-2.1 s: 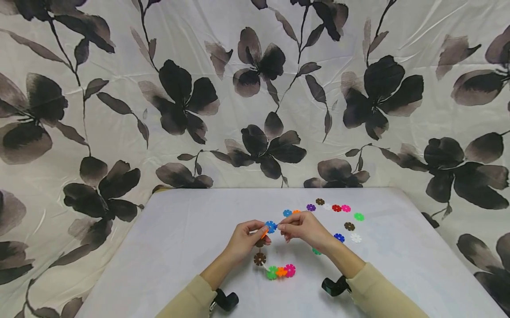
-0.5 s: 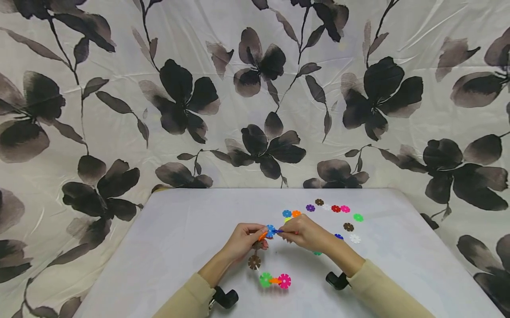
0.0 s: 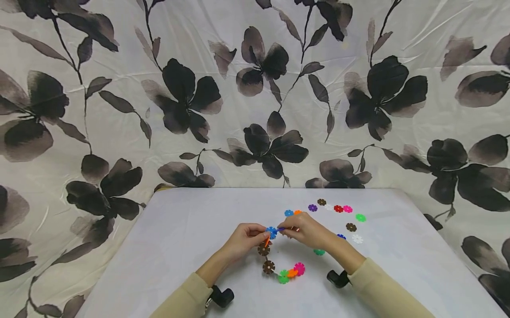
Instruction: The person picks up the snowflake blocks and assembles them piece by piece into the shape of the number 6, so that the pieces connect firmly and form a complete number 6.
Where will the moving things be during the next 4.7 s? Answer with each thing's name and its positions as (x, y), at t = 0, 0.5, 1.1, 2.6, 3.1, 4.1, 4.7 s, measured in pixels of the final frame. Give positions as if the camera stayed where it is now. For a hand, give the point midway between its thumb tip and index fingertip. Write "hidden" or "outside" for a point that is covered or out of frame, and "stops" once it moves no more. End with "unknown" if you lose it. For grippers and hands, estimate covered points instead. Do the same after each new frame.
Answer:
purple snowflake block: (312, 208) (312, 208) (312, 208) (294, 225) (287, 229) stops
right hand: (271, 231) (291, 213) (305, 205) (288, 225) (280, 229) stops

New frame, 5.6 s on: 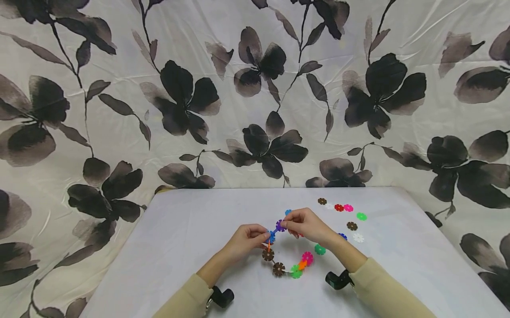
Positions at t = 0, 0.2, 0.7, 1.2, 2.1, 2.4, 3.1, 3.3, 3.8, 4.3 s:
multicolored chain of snowflake blocks: (269, 255) (268, 257) (267, 261) (267, 263) stops
dark blue snowflake block: (275, 231) (273, 234) (270, 238) (267, 239) stops
purple snowflake block: (280, 226) (279, 228) (276, 230) (272, 231) stops
pink snowflake block: (348, 208) (348, 208) (348, 208) (348, 208) (348, 207) (348, 207) (344, 210) (338, 209) (317, 215) (295, 224)
right hand: (273, 224) (271, 225) (274, 226) (304, 209) (343, 207) (341, 207) (337, 208) (331, 209) (309, 214) (289, 225)

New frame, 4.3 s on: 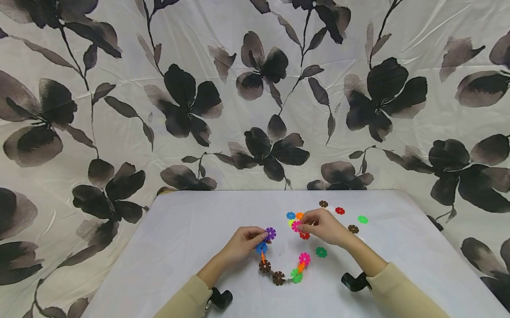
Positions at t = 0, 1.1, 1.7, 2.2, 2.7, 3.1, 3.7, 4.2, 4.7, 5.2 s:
multicolored chain of snowflake blocks: (265, 267) (265, 267) (265, 266) (264, 267) (264, 268) (264, 268) (266, 269) (265, 266) (272, 270) (273, 274)
pink snowflake block: (296, 226) (282, 233) (280, 233) (280, 233) (280, 233) (280, 234) (280, 235) (280, 231) (280, 233) (277, 235)
right hand: (290, 227) (275, 234) (274, 233) (274, 231) (274, 233) stops

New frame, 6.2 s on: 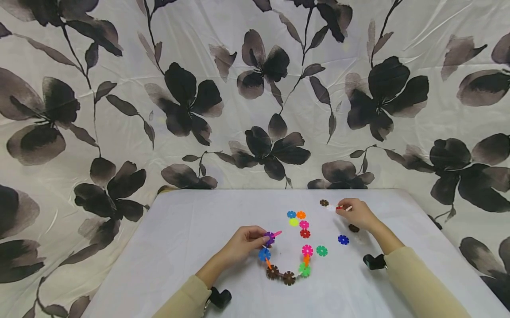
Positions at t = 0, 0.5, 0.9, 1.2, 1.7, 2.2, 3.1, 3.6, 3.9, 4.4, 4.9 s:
red snowflake block: (340, 208) (340, 208) (340, 212) (338, 215) (327, 220) (307, 225) (285, 228) stops
right hand: (328, 208) (332, 209) (333, 213) (332, 214) (320, 216) (300, 219) (279, 224) (279, 225) stops

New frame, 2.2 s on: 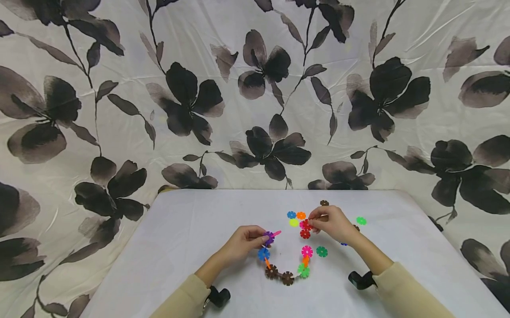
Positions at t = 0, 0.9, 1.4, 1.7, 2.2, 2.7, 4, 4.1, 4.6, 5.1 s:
red snowflake block: (308, 225) (285, 228) (284, 230) (285, 230) (284, 230) (284, 231) (284, 232) (283, 232) (280, 229) (279, 227)
right hand: (300, 220) (280, 224) (279, 226) (279, 226) (278, 226) (278, 228) (276, 234) (276, 233) (275, 228) (306, 218)

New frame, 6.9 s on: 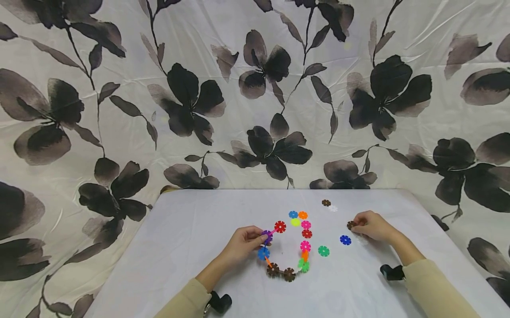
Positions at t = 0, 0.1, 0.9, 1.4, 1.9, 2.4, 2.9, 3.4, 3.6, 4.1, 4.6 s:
multicolored chain of snowflake blocks: (273, 269) (273, 269) (273, 270) (276, 271) (276, 270) (276, 270) (277, 270) (280, 274) (281, 274) (282, 277) (280, 278)
dark blue snowflake block: (265, 246) (264, 246) (264, 246) (267, 247) (266, 247) (266, 247) (267, 247) (268, 253) (268, 252) (267, 256) (264, 257)
purple snowflake block: (268, 237) (268, 237) (266, 237) (269, 238) (268, 238) (268, 238) (270, 238) (269, 243) (269, 244) (267, 247) (264, 249)
pink snowflake block: (273, 231) (273, 231) (273, 232) (275, 233) (273, 232) (274, 232) (274, 231) (272, 236) (272, 237) (270, 240) (268, 241)
brown snowflake block: (351, 225) (348, 225) (311, 225) (297, 226) (290, 228) (290, 228) (290, 227) (288, 229) (287, 230) (285, 233) (283, 233)
right hand: (343, 228) (340, 227) (305, 227) (292, 229) (285, 231) (283, 230) (282, 229) (280, 231) (279, 232) (278, 235) (275, 236)

